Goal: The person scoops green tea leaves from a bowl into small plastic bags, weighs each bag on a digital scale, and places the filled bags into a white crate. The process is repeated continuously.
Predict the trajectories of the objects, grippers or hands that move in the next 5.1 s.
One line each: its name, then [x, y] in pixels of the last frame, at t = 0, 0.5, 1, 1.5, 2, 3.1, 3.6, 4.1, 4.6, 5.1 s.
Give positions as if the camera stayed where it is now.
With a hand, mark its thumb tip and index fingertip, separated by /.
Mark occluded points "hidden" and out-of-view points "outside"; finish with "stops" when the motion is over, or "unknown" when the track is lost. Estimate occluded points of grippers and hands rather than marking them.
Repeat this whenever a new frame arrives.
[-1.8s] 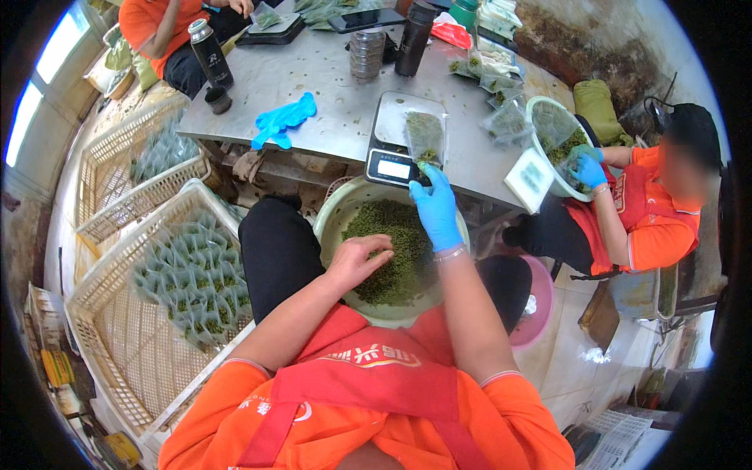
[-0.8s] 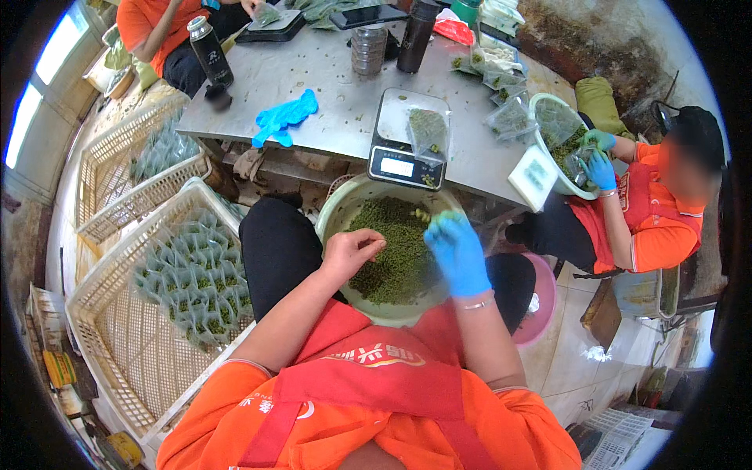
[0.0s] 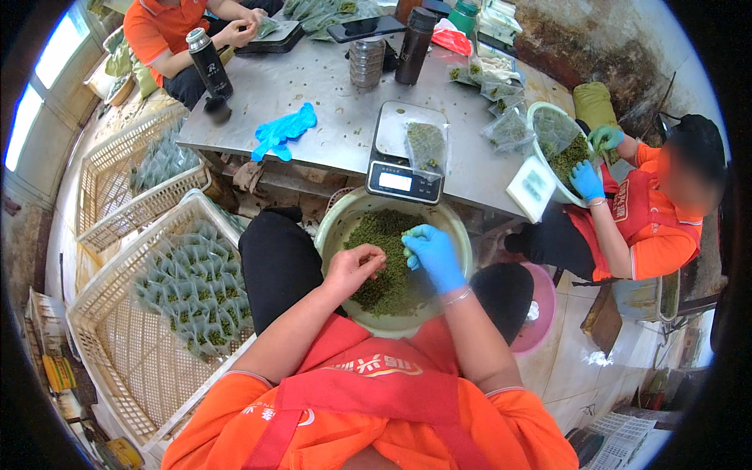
small clear bag of green leaves: [425, 146] [425, 146] [425, 146] [425, 146] [366, 152] [356, 168] [344, 171] [246, 179] [140, 323] [145, 288]
small clear bag of green leaves: [506, 130] [506, 130] [506, 130] [506, 130] [506, 130] [506, 130] [507, 127] [426, 139] [418, 138] [418, 138]
left hand: [382, 258]/[383, 257] [382, 250]/[378, 238] [372, 239]/[372, 232] [332, 172]/[333, 166] [356, 177]/[342, 156] [350, 191]/[341, 163] [355, 184]/[330, 161] [241, 197]/[233, 187] [148, 316]/[143, 324] [149, 294]/[137, 292]
right hand: [408, 230]/[410, 230] [390, 259]/[386, 245] [404, 248]/[402, 240] [424, 202]/[429, 184] [381, 171]/[380, 168] [371, 191]/[362, 177] [509, 133]/[513, 130] [453, 154]/[448, 138] [399, 239]/[391, 230] [382, 304]/[379, 297]

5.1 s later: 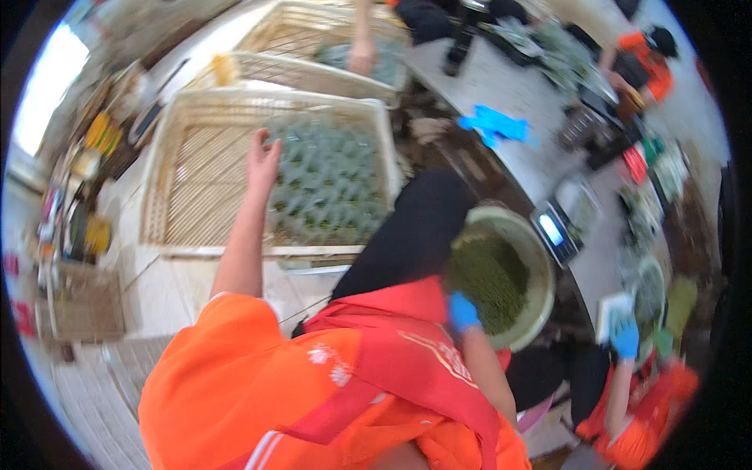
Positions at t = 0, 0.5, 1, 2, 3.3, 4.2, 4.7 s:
left hand: [278, 142]/[265, 132] [480, 285]/[487, 275] [489, 276]/[494, 268] [510, 263]/[497, 254] [493, 255]/[494, 248] [497, 250]/[500, 247] [510, 168]/[513, 166]
right hand: [444, 309]/[445, 302] [481, 291]/[479, 290] [557, 241]/[564, 237] [524, 284]/[524, 280] [493, 284]/[492, 284] [563, 256]/[563, 246] [557, 252]/[569, 240]

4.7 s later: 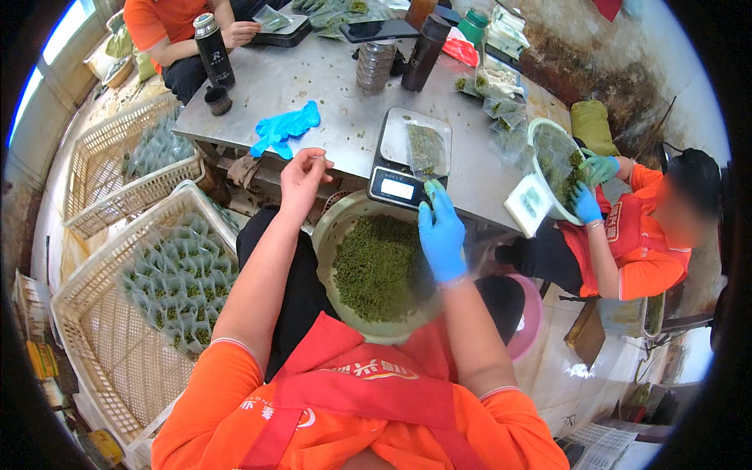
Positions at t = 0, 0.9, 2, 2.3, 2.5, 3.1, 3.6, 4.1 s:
small clear bag of green leaves: [425, 150] [361, 174] [350, 170] [297, 186] [153, 269] [160, 331] hidden hidden
small clear bag of green leaves: [511, 143] [511, 143] [512, 145] [431, 151] stops
left hand: [325, 161]/[328, 156] [356, 199]/[348, 165] [357, 185]/[334, 163] [294, 193]/[283, 178] [167, 267]/[155, 254] [173, 324]/[157, 326] [287, 283]/[283, 262] [363, 258]/[364, 257]
right hand: [424, 205]/[430, 184] [364, 198]/[356, 188] [528, 141]/[523, 134] [460, 172]/[459, 160] [461, 213]/[461, 200] [379, 296]/[378, 281] [379, 285]/[378, 284] [411, 261]/[410, 260]

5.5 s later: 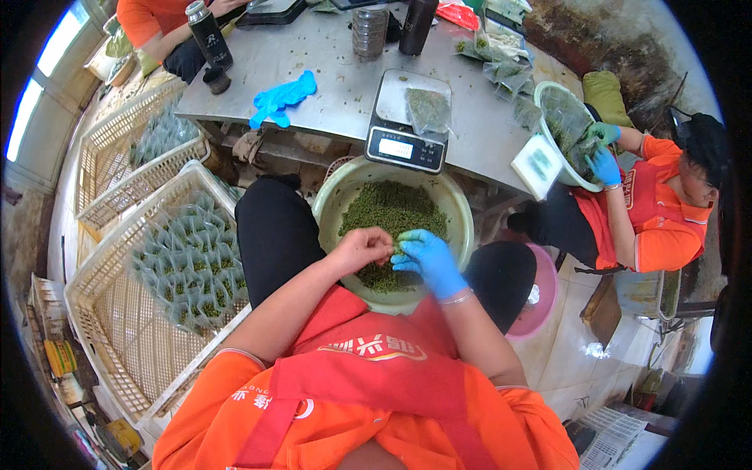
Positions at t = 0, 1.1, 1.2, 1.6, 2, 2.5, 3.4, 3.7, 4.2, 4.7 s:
left hand: [389, 249]/[390, 245] [318, 141]/[321, 139] [319, 143]/[321, 140] [334, 152]/[337, 150] [379, 192]/[386, 171] [380, 208]/[379, 202] [389, 212]/[392, 202] [370, 186]/[371, 182] [372, 199]/[372, 189] [395, 221]/[398, 223]
right hand: [405, 244]/[401, 237] [430, 192]/[433, 177] [432, 185]/[436, 170] [438, 149]/[445, 134] [416, 197]/[416, 191] [424, 211]/[421, 208] [422, 189]/[406, 189] [407, 233]/[400, 232] [401, 255]/[403, 257] [408, 215]/[405, 210]

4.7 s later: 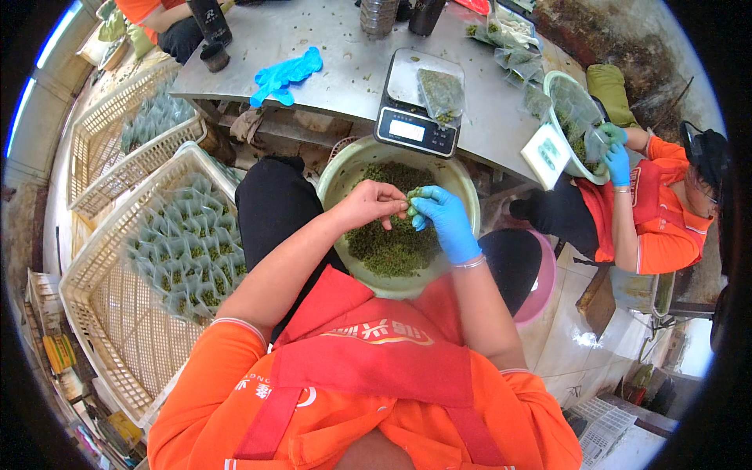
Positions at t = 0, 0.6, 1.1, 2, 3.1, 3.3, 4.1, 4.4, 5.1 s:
small clear bag of green leaves: [441, 95] [441, 95] [441, 95] [442, 91] [358, 118] [351, 112] [322, 113] [142, 247] [189, 319]
left hand: [404, 206]/[406, 207] [390, 204]/[389, 205] [397, 220]/[391, 211] [361, 129]/[352, 128] [362, 137]/[347, 110] [358, 126]/[341, 109] [311, 111]/[314, 107] [139, 259]/[138, 247] [205, 323]/[192, 314]
right hand: [418, 199]/[413, 195] [438, 175]/[430, 173] [410, 206]/[407, 198] [436, 126]/[439, 112] [397, 130]/[380, 116] [491, 80]/[499, 58] [464, 84]/[468, 72] [458, 157]/[458, 142] [396, 236]/[393, 230]

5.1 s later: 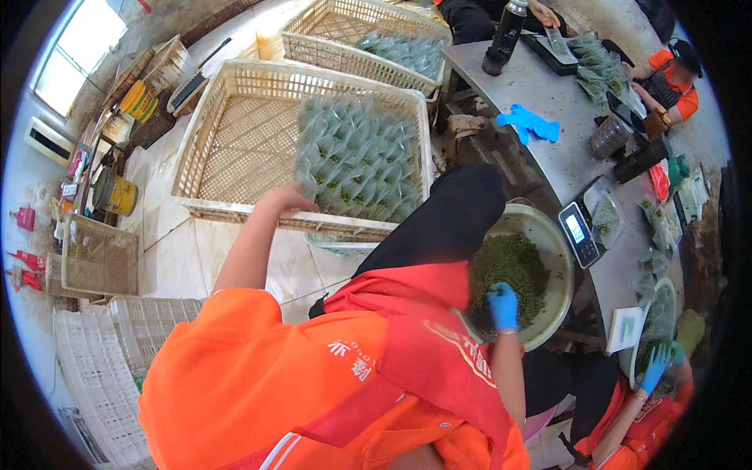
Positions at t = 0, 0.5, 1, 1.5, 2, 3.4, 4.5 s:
left hand: [314, 207]/[307, 192] [293, 208]/[292, 197] [407, 157]/[413, 147] [456, 200]/[459, 198] [456, 213]/[461, 205] [455, 212]/[461, 206] [553, 206]/[561, 192]
right hand: [489, 295]/[492, 289] [478, 296]/[481, 292] [484, 289]/[486, 290] [578, 241]/[593, 228] [552, 272]/[559, 271] [550, 280]/[555, 275] [593, 226]/[598, 220]

